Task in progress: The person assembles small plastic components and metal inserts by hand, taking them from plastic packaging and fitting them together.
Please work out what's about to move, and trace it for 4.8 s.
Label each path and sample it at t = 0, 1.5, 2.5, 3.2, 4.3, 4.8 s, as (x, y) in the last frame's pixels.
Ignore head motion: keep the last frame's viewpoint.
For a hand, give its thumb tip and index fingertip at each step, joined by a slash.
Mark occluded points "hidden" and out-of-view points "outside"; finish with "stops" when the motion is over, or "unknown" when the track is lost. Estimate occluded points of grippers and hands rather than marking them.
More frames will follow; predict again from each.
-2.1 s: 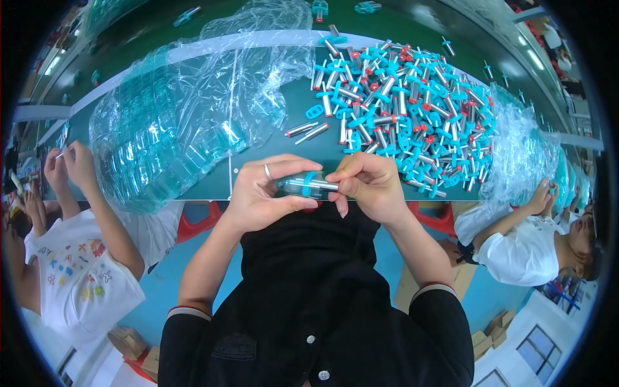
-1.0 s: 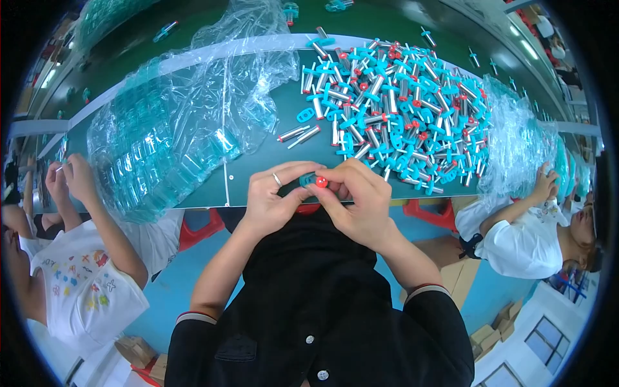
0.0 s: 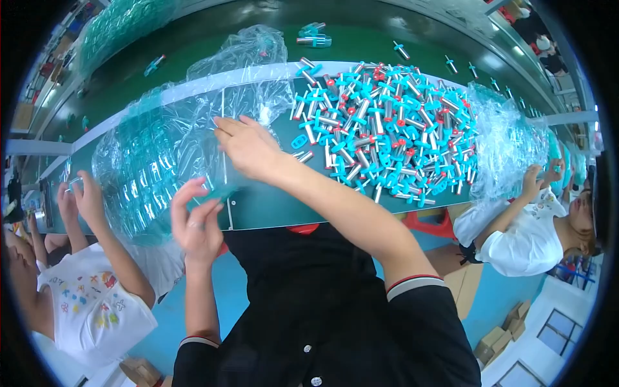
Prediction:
clear teal plastic bottle: (205, 198) (252, 187) (268, 192) (269, 203) (292, 194) (285, 200)
metal insert with teal collar and red tip: (400, 49) (274, 178) (293, 182) (287, 202) (302, 195) (294, 201)
large clear plastic bag of bottles: (192, 137) (185, 149) stops
left hand: (216, 206)/(211, 207) (279, 195)/(267, 161) (295, 200)/(284, 166) (292, 215)/(293, 180) (294, 203)/(297, 178) (298, 205)/(296, 179)
right hand: (221, 151)/(217, 135) (299, 174)/(295, 161) (311, 177)/(308, 167) (317, 198)/(309, 191) (301, 203)/(307, 181) (299, 201)/(304, 191)

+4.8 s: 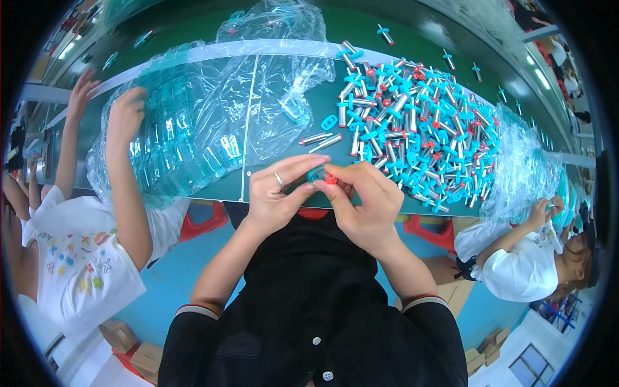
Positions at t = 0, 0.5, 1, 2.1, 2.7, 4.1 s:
clear teal plastic bottle: (315, 176) (380, 30) (303, 17) stops
metal insert with teal collar and red tip: (329, 178) (391, 36) (306, 25) stops
clear teal plastic bottle: hidden (207, 160) (191, 188) (227, 151) (266, 159) (282, 176)
metal insert with teal collar and red tip: (449, 58) (449, 58) (449, 58) (312, 18) (310, 148) (313, 175)
large clear plastic bag of bottles: (208, 111) (208, 111) (211, 103) (192, 108) stops
left hand: (319, 186)/(322, 159) (222, 161)/(207, 150) (206, 197)/(193, 195) (266, 167)/(250, 132) (298, 173)/(289, 134) (312, 197)/(314, 156)
right hand: (324, 182)/(332, 172) (386, 39)/(392, 36) (221, 148)/(214, 135) (331, 28)/(329, 23) (327, 151)/(322, 141) (339, 175)/(331, 172)

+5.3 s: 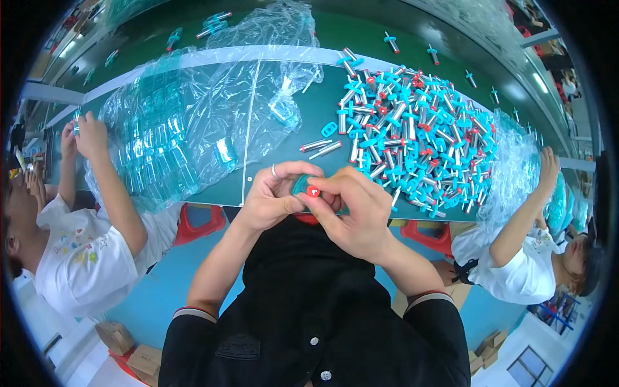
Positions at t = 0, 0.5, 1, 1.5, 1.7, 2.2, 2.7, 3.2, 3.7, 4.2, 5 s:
clear teal plastic bottle: (301, 186) (285, 184) (324, 6) stops
metal insert with teal collar and red tip: (312, 191) (303, 177) (339, 12) stops
clear teal plastic bottle: (225, 152) (225, 152) (218, 157) (209, 199) (196, 199) (239, 155) (275, 169) (290, 179) (286, 186) (282, 195) (309, 190)
metal insert with teal collar and red tip: (392, 42) (392, 42) (392, 42) (392, 42) (371, 44) (326, 53) (304, 159) (315, 172) (316, 188) (310, 199) (323, 188)
left hand: (302, 208)/(315, 172) (302, 202)/(299, 155) (231, 164)/(215, 155) (212, 210)/(197, 198) (218, 206)/(192, 177) (266, 168)/(255, 131) (298, 184)/(297, 145) (309, 194)/(310, 154) (306, 211)/(318, 171) (306, 222)/(321, 183) (309, 204)/(322, 174)
right hand: (308, 196)/(316, 183) (314, 179)/(321, 167) (298, 66)/(297, 59) (242, 87)/(235, 70) (363, 29)/(363, 25) (353, 77)/(350, 61) (334, 163)/(324, 152) (341, 178)/(329, 166) (339, 197)/(330, 187) (333, 208)/(325, 201) (323, 206)/(321, 181)

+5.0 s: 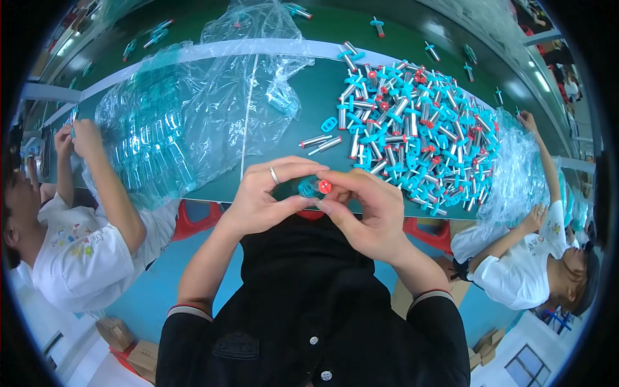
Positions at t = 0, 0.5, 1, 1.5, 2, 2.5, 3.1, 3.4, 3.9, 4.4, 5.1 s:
clear teal plastic bottle: (309, 188) (308, 188) (329, 106) (329, 15) stops
metal insert with teal collar and red tip: (323, 186) (319, 188) (349, 92) (341, 23) (341, 23) (341, 23) (341, 23) (341, 23) (341, 23) (341, 23) hidden
clear teal plastic bottle: hidden hidden hidden (174, 149) (119, 192) (222, 155) (268, 149) (276, 160) (280, 174) (274, 174) (285, 191)
metal insert with teal collar and red tip: (431, 50) (431, 50) (431, 50) (431, 50) (431, 50) (409, 37) (290, 132) (296, 149) (301, 166) (301, 179) (309, 199)
large clear plastic bag of bottles: (193, 111) (193, 111) (193, 111) (190, 106) (200, 100) (180, 106) stops
left hand: (308, 201)/(322, 170) (313, 198)/(325, 170) (235, 156)/(219, 131) (184, 151)/(166, 137) (131, 194)/(101, 188) (223, 166)/(205, 136) (288, 163)/(274, 122) (300, 174)/(287, 135) (309, 186)/(305, 147) (301, 203)/(297, 160) (312, 222)/(312, 178)
right hand: (323, 204)/(321, 179) (315, 195)/(322, 183) (350, 100)/(352, 92) (209, 142)/(193, 124) (207, 153)/(192, 130) (410, 37)/(411, 34) (328, 137)/(318, 121) (327, 155)/(320, 140) (332, 170)/(321, 157) (329, 183)/(317, 172) (336, 205)/(326, 199)

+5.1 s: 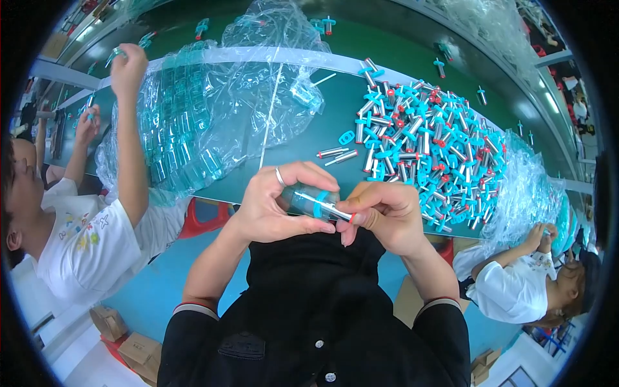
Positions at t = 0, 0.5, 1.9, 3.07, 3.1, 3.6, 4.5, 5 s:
clear teal plastic bottle: (303, 199) hidden (328, 192) hidden hidden (307, 24) stops
metal insert with teal collar and red tip: (331, 209) (335, 215) (342, 190) (296, 23) stops
clear teal plastic bottle: hidden hidden hidden (218, 190) (227, 187) (269, 154) (306, 175) (304, 184)
metal insert with teal collar and red tip: (440, 67) (440, 67) (440, 67) (440, 67) (440, 67) (387, 18) (334, 167) (337, 188)
right hand: (350, 215)/(342, 209) (355, 218)/(348, 212) (342, 188)/(342, 176) (306, 39)/(305, 31) (339, 29)/(339, 21) (391, 38)/(391, 33) (349, 167)/(344, 158) (355, 191)/(346, 184)

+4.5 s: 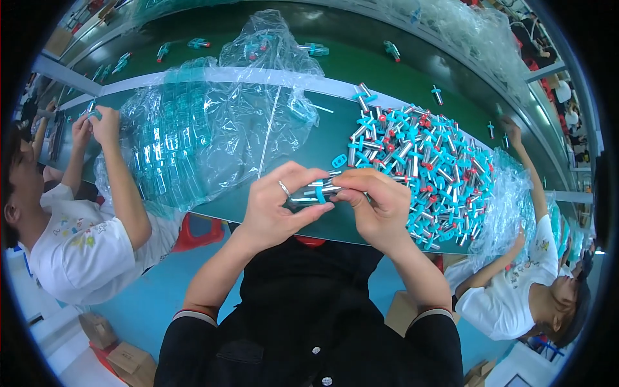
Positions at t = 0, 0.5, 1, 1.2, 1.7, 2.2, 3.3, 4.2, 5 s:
clear teal plastic bottle: (302, 196) (300, 205) (303, 223) (306, 227) (308, 234) (308, 237) (315, 220) hidden (367, 74)
metal insert with teal collar and red tip: (328, 191) (330, 210) (330, 230) (331, 235) (332, 241) (333, 244) (329, 223) hidden (374, 84)
left hand: (325, 207)/(325, 174) (325, 229)/(326, 192) (330, 248)/(334, 212) (331, 254)/(339, 217) (333, 260)/(341, 225) (333, 261)/(340, 227) (320, 233)/(331, 207) (198, 166)/(176, 161) (161, 204)/(131, 192)
right hand: (342, 190)/(338, 181) (347, 212)/(339, 206) (347, 236)/(341, 232) (351, 244)/(343, 236) (352, 249)/(343, 240) (353, 252)/(344, 242) (322, 228)/(332, 220) (339, 85)/(338, 73) (229, 103)/(223, 99)

